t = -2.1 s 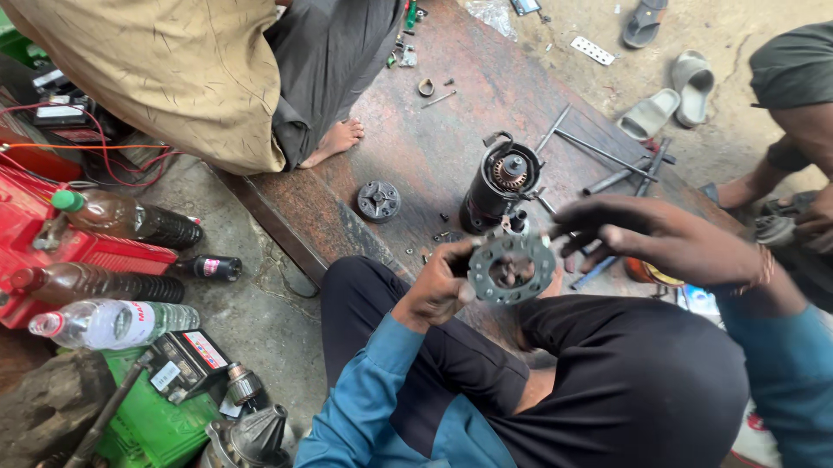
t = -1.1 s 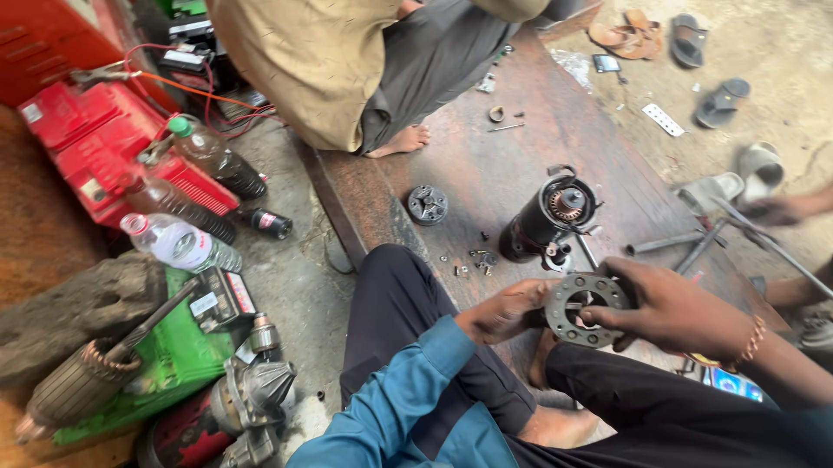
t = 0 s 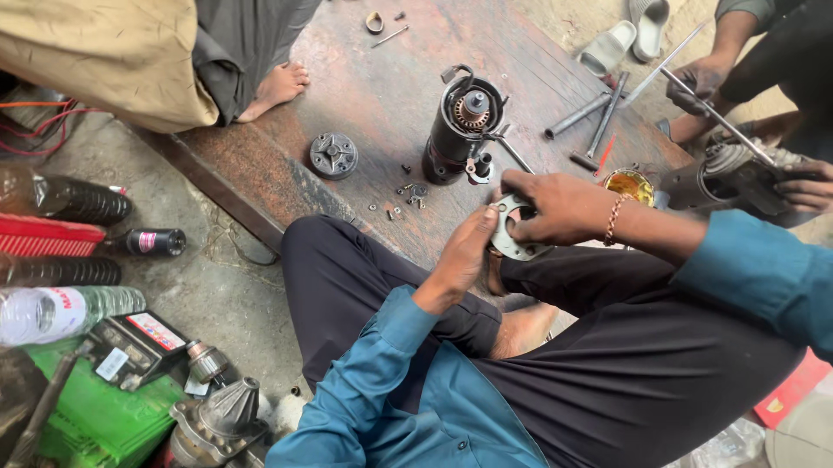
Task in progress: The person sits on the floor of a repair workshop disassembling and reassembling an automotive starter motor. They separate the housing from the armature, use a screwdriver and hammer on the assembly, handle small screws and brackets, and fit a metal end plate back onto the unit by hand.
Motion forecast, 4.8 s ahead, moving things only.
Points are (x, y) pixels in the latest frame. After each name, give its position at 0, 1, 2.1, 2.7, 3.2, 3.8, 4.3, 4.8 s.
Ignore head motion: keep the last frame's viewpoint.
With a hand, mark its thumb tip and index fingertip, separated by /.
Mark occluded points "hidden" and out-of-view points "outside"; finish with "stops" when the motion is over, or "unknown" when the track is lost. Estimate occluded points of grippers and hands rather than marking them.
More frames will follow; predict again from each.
ring-shaped metal brush holder plate: (519, 227) (498, 227) (489, 233) (488, 223) (483, 221) (477, 201) (499, 202) (487, 196)
left hand: (490, 208)/(515, 211) (452, 209)/(479, 198) (446, 206)/(469, 218) (441, 193)/(464, 210) (433, 189)/(457, 210) (485, 219)/(472, 190) (469, 210)/(464, 181) (470, 209)/(469, 197)
right hand: (512, 231)/(507, 184) (503, 230)/(485, 225) (493, 241)/(489, 234) (489, 228)/(478, 228) (482, 226)/(467, 227) (491, 192)/(483, 190) (504, 181)/(503, 211) (520, 158)/(515, 150)

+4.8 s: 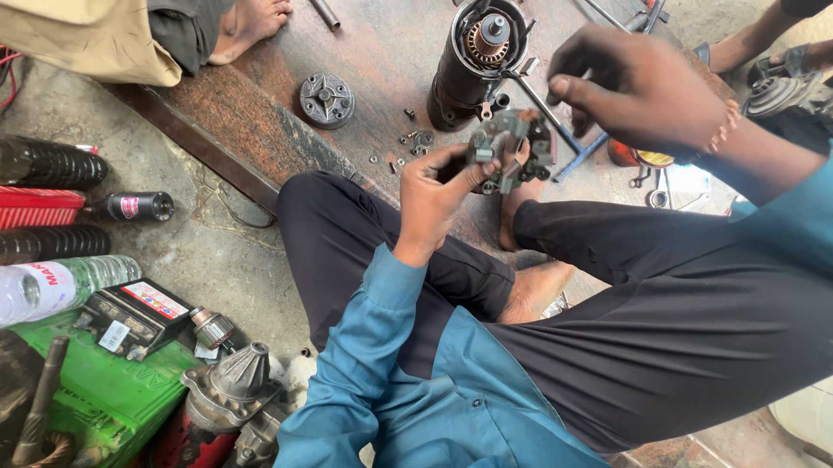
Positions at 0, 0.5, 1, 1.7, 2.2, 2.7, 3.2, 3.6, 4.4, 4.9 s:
ring-shaped metal brush holder plate: (509, 151) (500, 160) (499, 170) (501, 183) (485, 141) (470, 126) (474, 126) (478, 135) (477, 146) (466, 138)
left hand: (488, 168)/(487, 152) (484, 159)/(482, 143) (483, 162)/(481, 143) (481, 162)/(477, 149) (465, 151)/(457, 133) (465, 152)/(445, 138) (467, 153)/(448, 135) (465, 149)/(452, 133) (466, 152)/(457, 140) (454, 144)/(443, 135)
right hand: (553, 105)/(546, 94) (527, 180)/(503, 161) (540, 184)/(505, 174) (526, 194)/(501, 178) (507, 174)/(489, 140) (492, 172)/(479, 127) (500, 170)/(476, 139) (501, 172)/(481, 130) (497, 186)/(494, 153) (488, 179)/(485, 141)

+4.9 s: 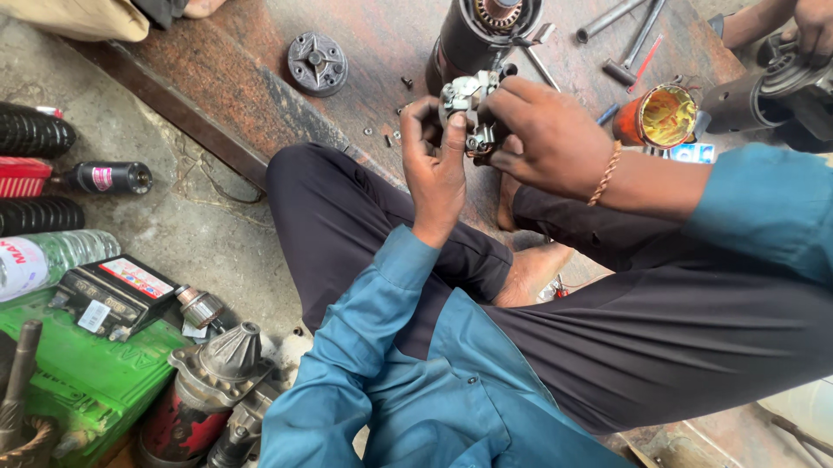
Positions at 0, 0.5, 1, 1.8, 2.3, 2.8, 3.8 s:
ring-shaped metal brush holder plate: (474, 113) (463, 154) (481, 132) (510, 115) (513, 122) outside outside
left hand: (460, 120)/(448, 108) (473, 174)/(475, 114) (486, 158)/(483, 130) (462, 124)/(491, 96) (473, 99)/(498, 114) outside outside
right hand: (496, 159)/(495, 117) (505, 185)/(481, 149) (511, 157)/(502, 142) (548, 94)/(512, 88) (547, 128)/(521, 132) outside outside

